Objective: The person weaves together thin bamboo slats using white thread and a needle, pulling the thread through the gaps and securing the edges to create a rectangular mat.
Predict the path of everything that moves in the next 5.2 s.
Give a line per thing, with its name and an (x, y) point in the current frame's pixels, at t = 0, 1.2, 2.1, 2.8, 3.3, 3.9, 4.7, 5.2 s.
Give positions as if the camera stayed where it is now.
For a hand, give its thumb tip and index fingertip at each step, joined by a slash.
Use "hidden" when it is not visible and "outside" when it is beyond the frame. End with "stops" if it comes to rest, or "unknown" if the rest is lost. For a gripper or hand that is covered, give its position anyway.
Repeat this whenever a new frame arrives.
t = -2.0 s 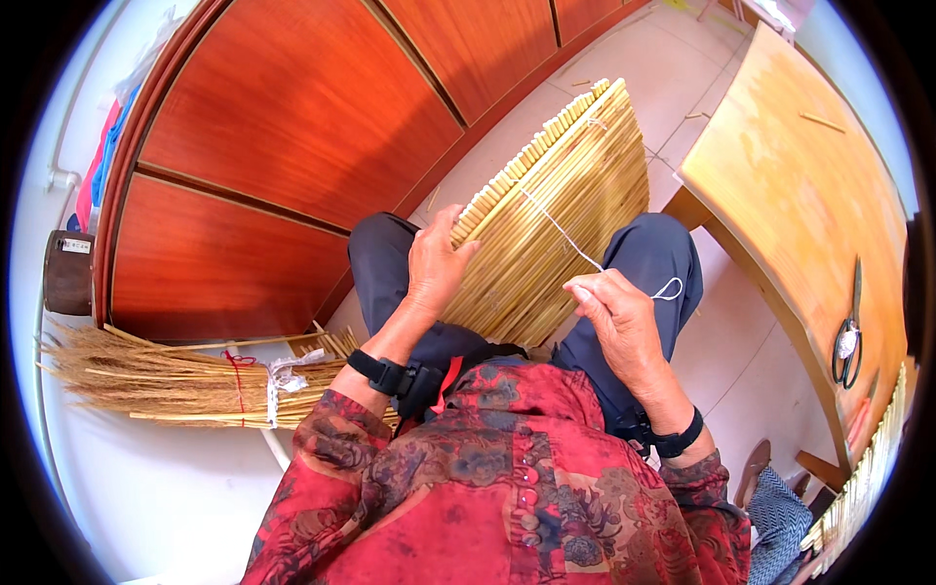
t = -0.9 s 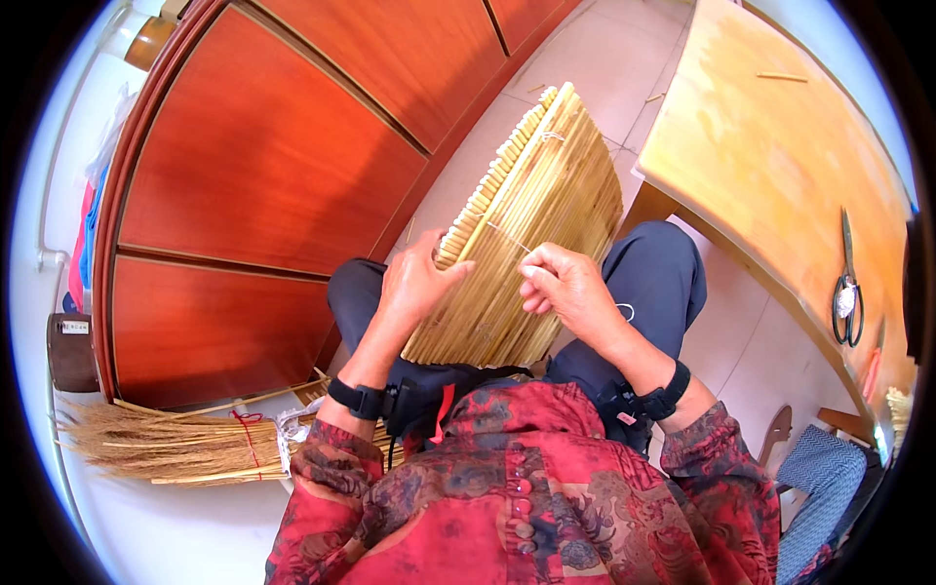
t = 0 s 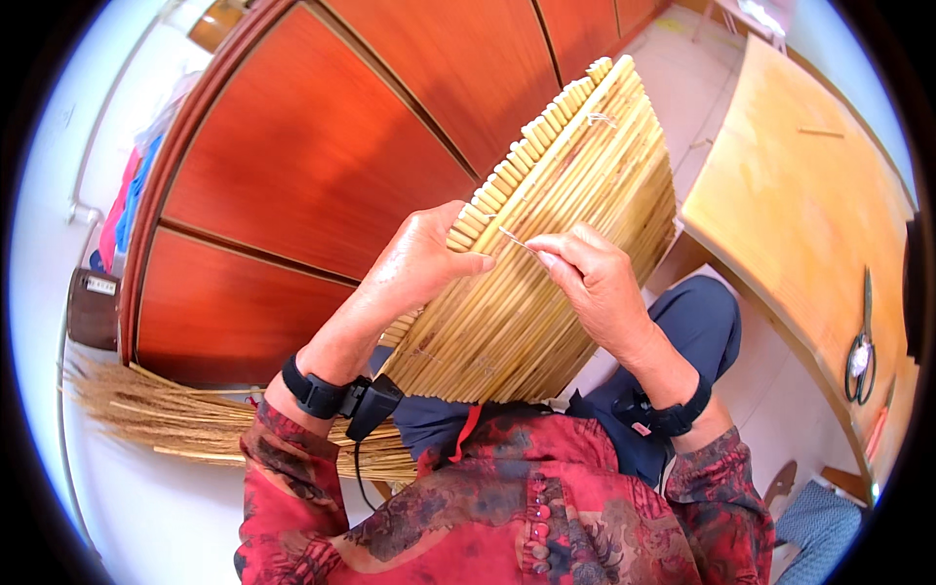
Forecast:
rectangular bamboo slat mat: (541, 256) (527, 311) (520, 315) (520, 312) (552, 275) (544, 306) (561, 302) (567, 305)
needle with white thread: (521, 243) (520, 266) (531, 258) (535, 259) (553, 261) (566, 387) (573, 322) (578, 324)
left hand: (489, 256)/(492, 224) (491, 297)/(484, 262) (500, 292)/(488, 254) (506, 290)/(493, 252) (527, 276)/(506, 255) (518, 377)/(522, 354) (542, 324)/(542, 294) (547, 325)/(546, 294)
right hand: (545, 262)/(532, 243) (555, 281)/(535, 265) (573, 273)/(542, 255) (571, 270)/(546, 256) (572, 274)/(563, 258) (573, 378)/(566, 363) (581, 335)/(575, 326) (586, 338)/(586, 329)

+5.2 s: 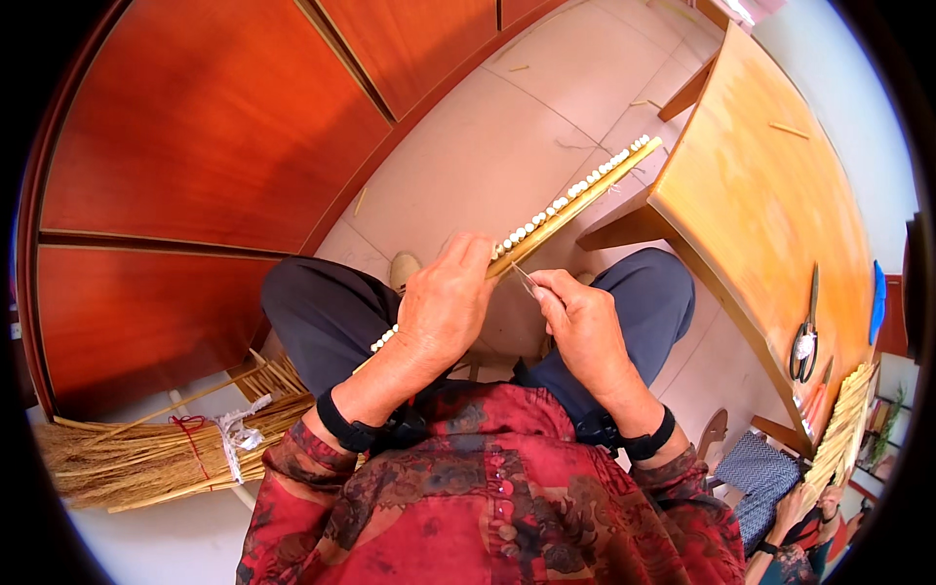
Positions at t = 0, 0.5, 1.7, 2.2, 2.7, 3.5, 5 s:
rectangular bamboo slat mat: (512, 256) (514, 256) (510, 252) (510, 247) (512, 250) (538, 258) (513, 247)
needle with white thread: (525, 278) (524, 276) (510, 266) (506, 262) (514, 263) (539, 272) (547, 263)
left hand: (488, 281)/(486, 245) (493, 277)/(493, 242) (483, 272)/(481, 235) (481, 268)/(478, 232) (494, 275)/(495, 240) (513, 277)/(513, 259) (495, 257)/(496, 244)
right hand: (537, 293)/(535, 282) (536, 296)/(535, 284) (523, 277)/(523, 272) (514, 269)/(517, 266) (520, 260)/(520, 263) (543, 270)/(536, 278) (574, 253)/(571, 241)

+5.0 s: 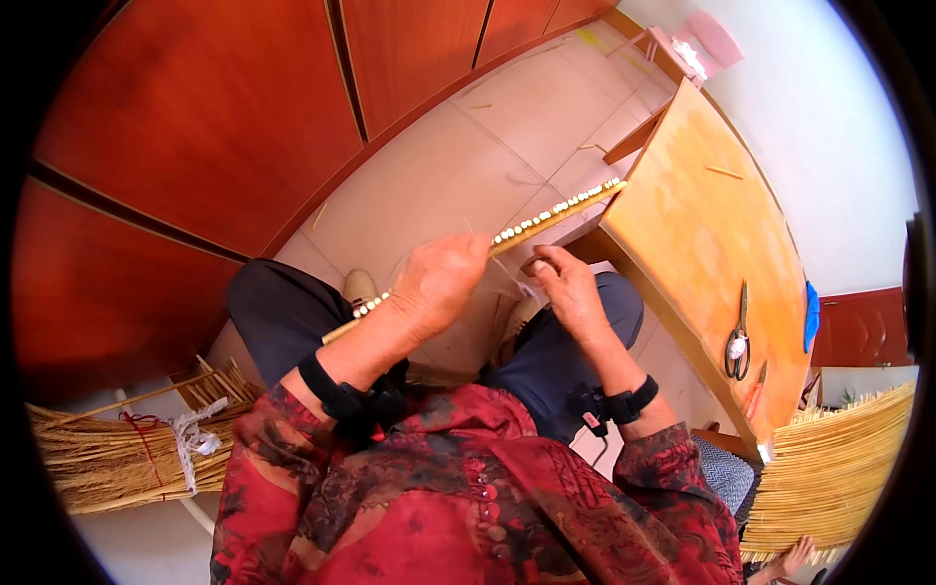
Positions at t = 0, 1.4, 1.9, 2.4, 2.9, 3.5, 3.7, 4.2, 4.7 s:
rectangular bamboo slat mat: (486, 253) (404, 310) (380, 294) (375, 290) (366, 296) (391, 304) (390, 298) stops
needle with white thread: (507, 272) hidden (405, 336) (391, 330) (404, 325) (496, 215) (491, 205) (597, 113) (419, 296)
left hand: (469, 261)/(472, 249) (375, 362)/(386, 347) (373, 353)/(381, 340) (372, 352)/(377, 338) (375, 354)/(387, 335) (379, 351)/(385, 338) (376, 342)/(386, 330) (371, 325)/(378, 315) (373, 313)/(377, 304)
right hand: (533, 264)/(529, 255) (487, 428)/(478, 392) (412, 339)/(413, 338) (390, 334)/(398, 338) (405, 322)/(410, 334) (506, 211)/(501, 223) (505, 188)/(486, 205) (590, 69)/(588, 77) (417, 301)/(420, 301)

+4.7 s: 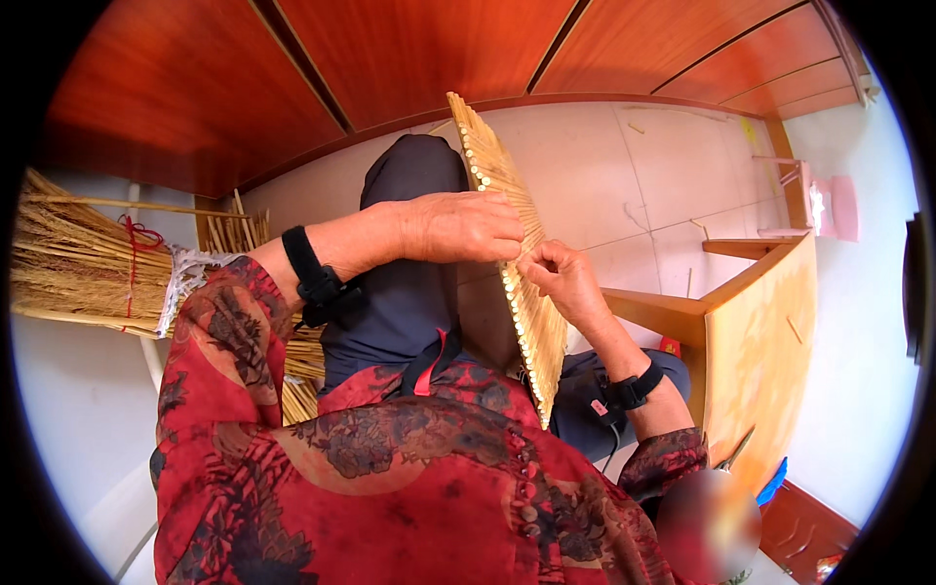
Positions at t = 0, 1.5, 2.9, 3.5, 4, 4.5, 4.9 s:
rectangular bamboo slat mat: (519, 252) (539, 234) (518, 228) (516, 216) stops
needle with white thread: (526, 263) (609, 210) (610, 284) (529, 257) (528, 258) (510, 256) (514, 254)
left hand: (489, 256)/(501, 250) (494, 264)/(506, 261) (473, 217)/(490, 213) (473, 226)/(492, 219) (477, 220)/(489, 213) (471, 219)/(492, 212) (469, 217)/(493, 211)
right hand: (522, 266)/(524, 268) (609, 204)/(595, 208) (620, 277)/(605, 278) (542, 276)/(534, 265) (541, 271)/(537, 260) (525, 268)/(516, 252) (528, 266)/(519, 255)

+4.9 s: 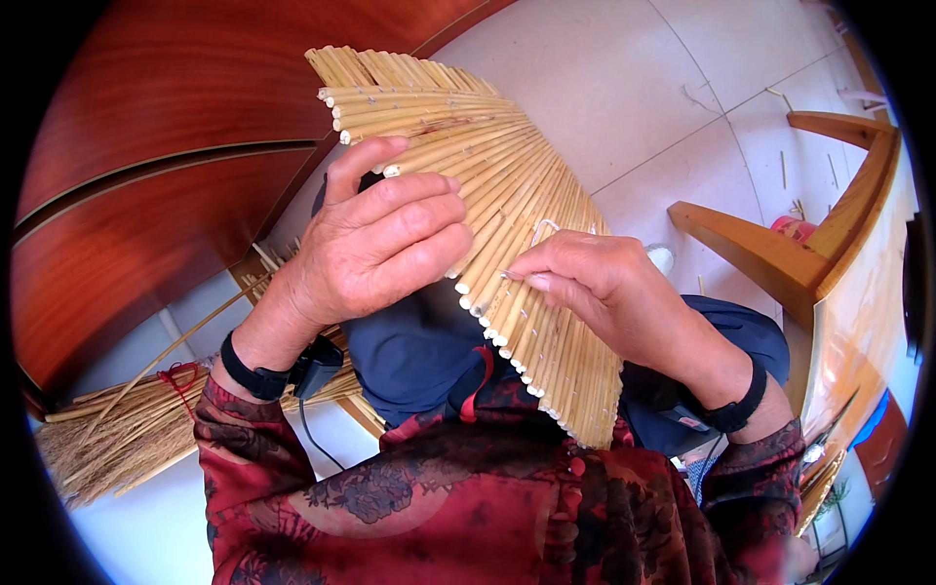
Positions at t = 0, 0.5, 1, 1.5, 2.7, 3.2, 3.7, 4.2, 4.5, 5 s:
rectangular bamboo slat mat: (490, 212) (510, 218) (513, 224) (532, 229) (511, 214) (507, 214) (506, 208) (499, 207) (501, 217) (522, 197)
needle with white thread: (509, 273) (605, 257) (611, 296) (648, 302) (510, 254) (509, 260) (510, 260) (513, 259) (514, 254) (609, 194)
left hand: (434, 243)/(451, 238) (438, 248)/(459, 224) (440, 234)/(461, 206) (443, 217)/(465, 185) (440, 248)/(457, 219) (437, 233)/(460, 225) (439, 237)/(462, 225) (447, 236)/(468, 222) (463, 234)/(477, 214) (530, 164)/(551, 149)
right hand: (532, 285)/(517, 272) (619, 240)/(585, 242) (634, 281)/(602, 280) (659, 294)/(632, 275) (539, 274)/(518, 256) (545, 276)/(516, 262) (547, 273)/(516, 260) (551, 272)/(526, 262) (562, 263)/(526, 258) (624, 201)/(606, 189)

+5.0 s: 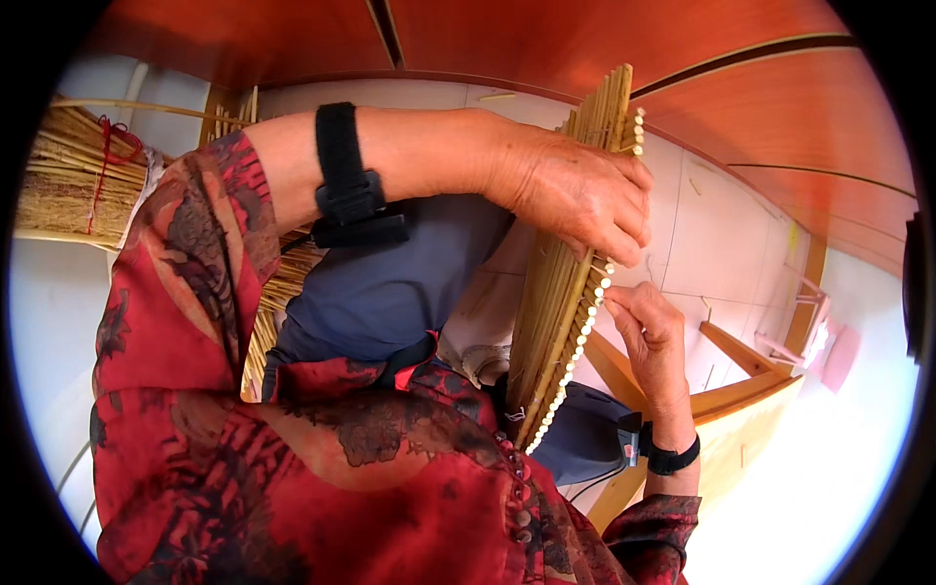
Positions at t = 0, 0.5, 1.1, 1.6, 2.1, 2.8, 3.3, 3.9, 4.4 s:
rectangular bamboo slat mat: (570, 263) (569, 257) (567, 257) (566, 258) (566, 258) (568, 258) (567, 260) (631, 280) (699, 258)
left hand: (593, 250)/(614, 253) (595, 243)/(610, 252) (593, 249)/(613, 255) (595, 247)/(615, 253) (600, 248)/(619, 257) (595, 246)/(619, 256) (584, 242)/(604, 249) (660, 270)/(685, 261) (733, 215)/(764, 186)
right hand: (607, 306)/(604, 292) (606, 309)/(599, 289) (608, 307)/(600, 288) (604, 303)/(596, 283) (597, 299)/(596, 284) (594, 292)/(604, 284) (586, 289)/(592, 273) (680, 422)/(691, 420) (727, 310)/(737, 314)

